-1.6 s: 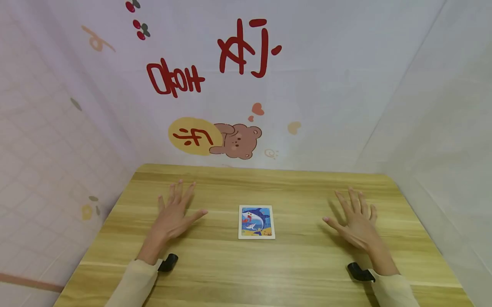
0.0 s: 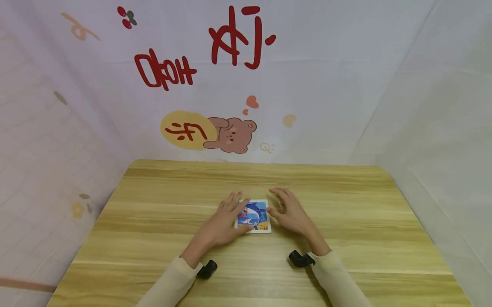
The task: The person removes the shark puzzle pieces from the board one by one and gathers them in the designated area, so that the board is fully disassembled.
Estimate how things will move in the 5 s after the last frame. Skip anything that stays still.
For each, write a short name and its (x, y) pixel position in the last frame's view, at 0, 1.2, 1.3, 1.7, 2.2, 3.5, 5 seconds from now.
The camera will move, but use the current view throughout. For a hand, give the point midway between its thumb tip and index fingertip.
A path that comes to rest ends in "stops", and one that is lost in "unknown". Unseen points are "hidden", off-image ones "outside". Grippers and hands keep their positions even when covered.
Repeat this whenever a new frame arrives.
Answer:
light blue corner puzzle piece: (261, 206) (261, 206) (261, 206) (262, 207) (262, 208) (263, 206) (325, 192)
left hand: (250, 214) (259, 227) stops
right hand: (269, 201) (265, 210) (264, 211) (264, 211) (264, 210) (265, 207) (330, 191)

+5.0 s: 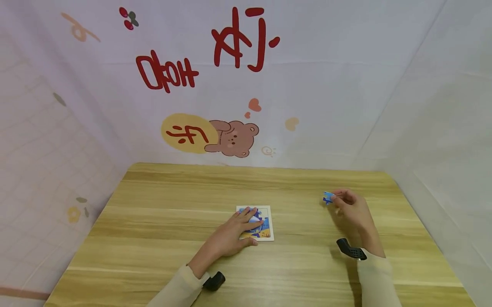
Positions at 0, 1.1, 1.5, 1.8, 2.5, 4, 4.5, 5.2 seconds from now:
light blue corner puzzle piece: (328, 197) (344, 207) stops
right hand: (334, 196) (349, 204) (349, 206) (349, 205) (345, 203) (285, 204) (270, 210) (262, 216)

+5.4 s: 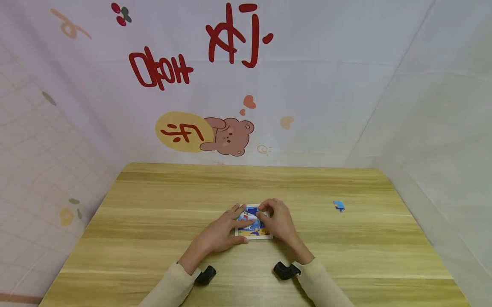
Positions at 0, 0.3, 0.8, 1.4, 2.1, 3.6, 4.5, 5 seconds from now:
dark blue shark-back puzzle piece: (252, 211) (253, 211) (260, 206) (283, 199) (314, 196) (325, 201) stops
right hand: (258, 214) (258, 213) (263, 206) (290, 198) (321, 196) (331, 202) (334, 191) (319, 191)

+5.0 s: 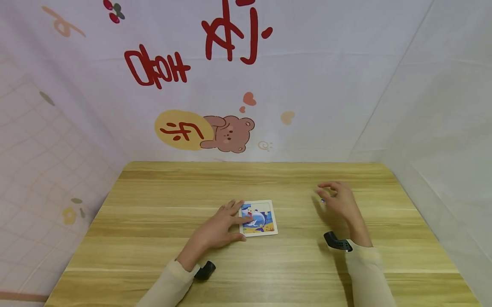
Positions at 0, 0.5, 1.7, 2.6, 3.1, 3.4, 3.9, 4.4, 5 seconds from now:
blue and white shark-nose puzzle piece: (247, 209) (247, 209) (247, 209) (247, 209) (248, 210) (248, 209) (250, 208) (261, 203) (287, 196)
right hand: (321, 190) (302, 191) (260, 207) (254, 214) (252, 216) (252, 216) (254, 209) (265, 203) (291, 195)

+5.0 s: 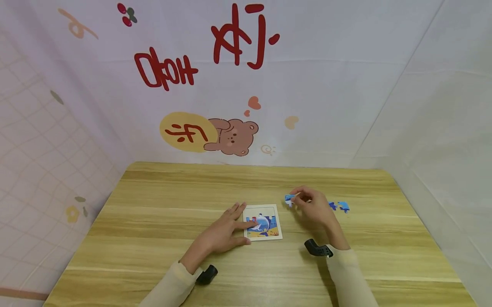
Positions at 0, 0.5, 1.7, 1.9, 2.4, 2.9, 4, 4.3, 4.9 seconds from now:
blue and white shark-nose puzzle piece: (290, 200) (310, 198) (317, 206) stops
right hand: (293, 199) (314, 197) (321, 204) (321, 204) (319, 200) (293, 203) (272, 217) stops

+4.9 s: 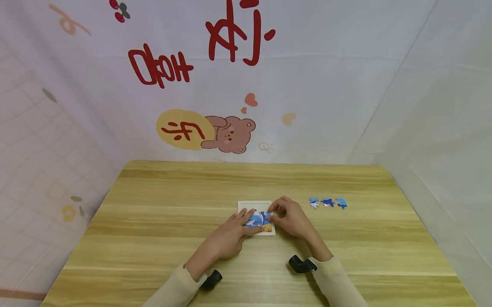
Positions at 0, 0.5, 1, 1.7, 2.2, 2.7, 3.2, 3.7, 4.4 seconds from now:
blue striped shark-body puzzle piece: (266, 217) (265, 216) (279, 209) (307, 203) (328, 204) (343, 213) stops
right hand: (269, 217) (271, 216) (285, 208) (313, 203) (335, 201) (351, 211) stops

